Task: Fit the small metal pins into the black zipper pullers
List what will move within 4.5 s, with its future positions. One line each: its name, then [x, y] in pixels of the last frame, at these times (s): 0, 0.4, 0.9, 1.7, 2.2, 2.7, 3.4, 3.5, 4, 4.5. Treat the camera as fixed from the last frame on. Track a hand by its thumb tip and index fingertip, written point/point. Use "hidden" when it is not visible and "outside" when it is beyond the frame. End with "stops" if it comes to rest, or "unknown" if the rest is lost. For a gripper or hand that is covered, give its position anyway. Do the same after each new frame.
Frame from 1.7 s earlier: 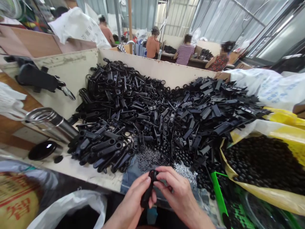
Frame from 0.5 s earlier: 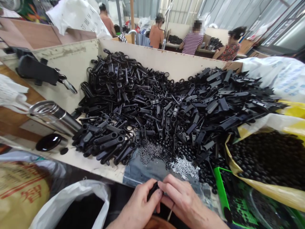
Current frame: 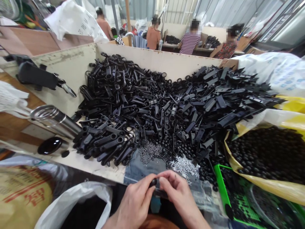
black zipper puller with ring end: [154, 184] [151, 185] [147, 184] [143, 168] [150, 162] [141, 169] [146, 163] [147, 163] [147, 160] [142, 165]
thin metal pick tool: [168, 188] [166, 173] [165, 174] hidden hidden hidden [165, 169] [166, 170] [176, 160] [172, 162]
left hand: [153, 185]/[159, 177] [152, 187]/[150, 173] [155, 188]/[151, 183] [147, 166]/[146, 170] [145, 163]/[148, 163] [140, 169]/[142, 173] [144, 166]/[147, 166] [144, 166]/[147, 165] [157, 157]/[156, 162] [154, 162]/[151, 160]
right hand: [160, 176]/[157, 178] [155, 177]/[151, 173] [151, 176]/[148, 173] [163, 163]/[159, 166] [159, 160]/[155, 161] [158, 161]/[155, 164] [160, 168]/[157, 170] [160, 168]/[158, 170] [161, 161]/[160, 163] [156, 163]/[156, 168]

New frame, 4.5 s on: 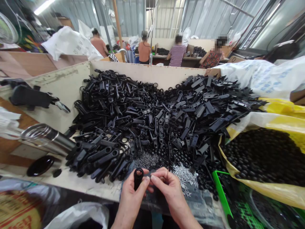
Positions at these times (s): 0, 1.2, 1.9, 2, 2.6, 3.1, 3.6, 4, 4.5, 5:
black zipper puller with ring end: [138, 179] [141, 184] [142, 186] [143, 186] [141, 185] [141, 187] [145, 182] [148, 182] [155, 191] [153, 191]
thin metal pick tool: [168, 173] [170, 181] [170, 183] [169, 183] [171, 181] [170, 183] [173, 185] hidden hidden hidden
left hand: [149, 175]/[147, 172] [151, 180]/[149, 173] [153, 182]/[151, 176] [153, 182]/[152, 176] [152, 182]/[150, 174] [152, 183]/[149, 174] [157, 179]/[154, 171] [161, 180]/[157, 174] [166, 188]/[160, 174] [162, 197]/[161, 187]
right hand: [151, 176]/[151, 181] [155, 184]/[154, 186] [155, 184]/[154, 187] [154, 184]/[154, 188] [155, 185]/[155, 189] [155, 186]/[153, 189] [158, 184]/[156, 186] [161, 187]/[158, 188] [165, 185]/[163, 188] [161, 188]/[157, 185]

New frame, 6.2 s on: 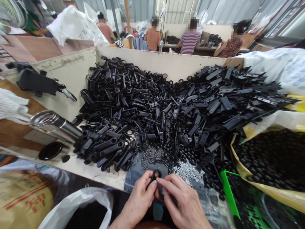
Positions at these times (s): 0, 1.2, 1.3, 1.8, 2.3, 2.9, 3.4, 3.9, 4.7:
black zipper puller with ring end: [152, 180] [150, 179] [150, 179] [148, 178] [150, 173] [152, 171] [155, 175] [156, 173] [161, 185]
flat black plastic cover piece: hidden hidden hidden hidden hidden [168, 179] [159, 181] [159, 180] [159, 189]
left hand: [158, 178]/[159, 182] [155, 178]/[157, 180] [155, 178]/[156, 178] [157, 179]/[150, 175] [159, 169]/[154, 170] [152, 168]/[154, 159] [156, 173]/[159, 166] [159, 174]/[160, 167] [161, 188]/[150, 160]
right hand: [166, 189]/[156, 182] [169, 192]/[156, 181] [169, 192]/[157, 181] [158, 197]/[154, 187] [189, 143]/[188, 143] [172, 175]/[171, 186] [161, 181]/[160, 191] [161, 180]/[158, 187] [161, 184]/[162, 188]

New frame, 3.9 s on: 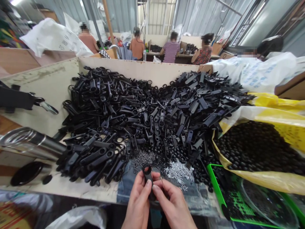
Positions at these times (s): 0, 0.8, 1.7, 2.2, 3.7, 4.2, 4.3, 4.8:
black zipper puller with ring end: [148, 178] [152, 190] [158, 190] [156, 187] [86, 158] hidden hidden hidden
flat black plastic cover piece: [151, 185] [151, 194] [156, 193] [154, 190] hidden hidden hidden hidden
black zipper puller with ring end: hidden hidden hidden hidden hidden [151, 188] [149, 188] [141, 191]
thin metal pick tool: hidden hidden hidden hidden [125, 131] [147, 135] [151, 136] [171, 140]
left hand: [149, 178]/[151, 171] [153, 192]/[141, 165] [156, 195]/[161, 194] [153, 194]/[156, 191] [90, 160]/[92, 153] [155, 182]/[156, 173] [155, 183]/[156, 177] [147, 178]/[148, 174]
right hand: [153, 184]/[151, 192] [151, 188]/[154, 192] [159, 185]/[159, 190] [154, 186]/[151, 185] [128, 136]/[130, 141] [156, 181]/[162, 191] [168, 170]/[170, 177] [173, 144]/[173, 147]

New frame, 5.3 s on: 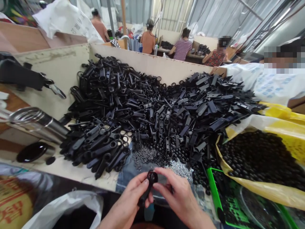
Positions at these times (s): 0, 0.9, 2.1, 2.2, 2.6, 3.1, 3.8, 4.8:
black zipper puller with ring end: [147, 187] [147, 190] [142, 198] [143, 196] [140, 193] [146, 190] [141, 189] hidden
thin metal pick tool: hidden hidden hidden hidden hidden [163, 178] [159, 182] [154, 170]
left hand: [152, 178]/[154, 174] [149, 184]/[154, 183] [150, 193]/[153, 198] [149, 191]/[153, 191] [146, 191]/[149, 183] [150, 199]/[152, 186] [149, 191]/[147, 187] unknown
right hand: [159, 182]/[155, 173] [158, 190]/[148, 182] [151, 201]/[143, 190] [149, 199]/[143, 184] [148, 188]/[143, 182] [149, 177]/[144, 168] [146, 186]/[142, 179] [153, 172]/[153, 176]

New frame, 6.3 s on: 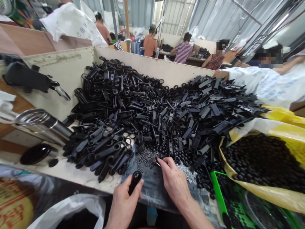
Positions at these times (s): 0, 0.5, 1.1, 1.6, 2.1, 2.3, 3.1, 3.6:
black zipper puller with ring end: [134, 183] [134, 182] [133, 182] [142, 183] [143, 182] [147, 180] [153, 192] [152, 188]
thin metal pick tool: [159, 164] [162, 175] [157, 175] [162, 179] [168, 185] hidden hidden hidden
small metal pin: hidden hidden hidden [153, 183] [154, 182] [157, 181] [164, 183] hidden
left hand: [142, 179]/[140, 189] [142, 178]/[139, 189] [145, 178]/[142, 188] [153, 180]/[153, 188] [155, 179]/[153, 187] [159, 178]/[155, 187] [160, 190]/[162, 185] [158, 196]/[160, 185]
right hand: [165, 168]/[157, 161] [166, 174]/[161, 175] [159, 176]/[157, 180] [155, 181]/[152, 185] [157, 182]/[153, 188] [160, 180]/[157, 184] [166, 184]/[163, 185] [161, 187]/[157, 186]

